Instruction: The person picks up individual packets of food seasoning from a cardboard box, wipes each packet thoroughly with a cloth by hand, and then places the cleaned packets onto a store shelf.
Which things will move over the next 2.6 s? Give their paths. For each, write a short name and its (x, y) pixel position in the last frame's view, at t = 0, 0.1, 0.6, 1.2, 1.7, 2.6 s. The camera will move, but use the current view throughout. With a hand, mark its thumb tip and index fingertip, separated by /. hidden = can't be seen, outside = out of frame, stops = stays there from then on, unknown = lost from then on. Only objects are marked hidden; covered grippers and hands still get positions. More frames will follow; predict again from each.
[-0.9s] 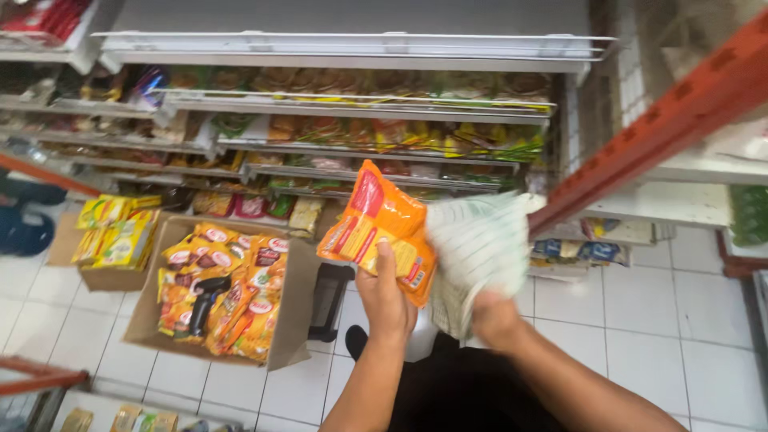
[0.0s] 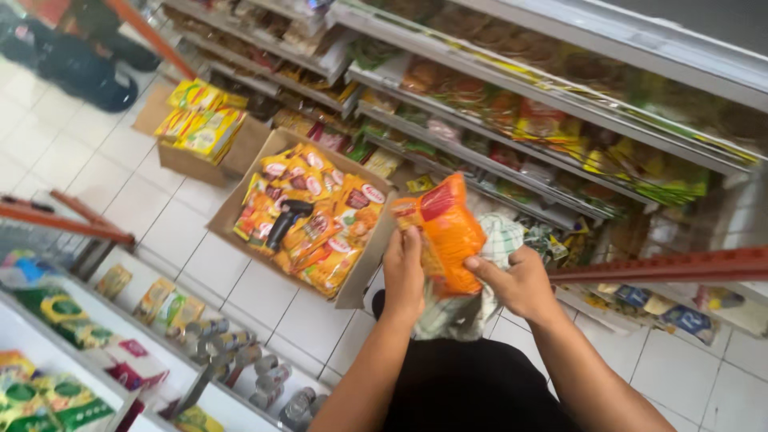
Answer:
orange seasoning packet: (444, 235) (379, 249) (265, 254) (231, 308) (219, 282) (292, 191)
white cloth with green stripes: (482, 274) (427, 244) (274, 252) (149, 205) stops
black barcode scanner: (287, 220) (287, 220) (287, 220) (287, 220) (301, 208) (311, 237)
left hand: (408, 233)/(423, 224) (369, 239)/(392, 223) (253, 233)/(278, 202) (222, 296)/(230, 272) (192, 284)/(206, 273) (264, 201)/(281, 190)
right hand: (469, 265)/(475, 265) (404, 294)/(406, 265) (301, 324)/(301, 303) (330, 196)/(341, 189) (288, 217)/(302, 218) (320, 262)/(335, 244)

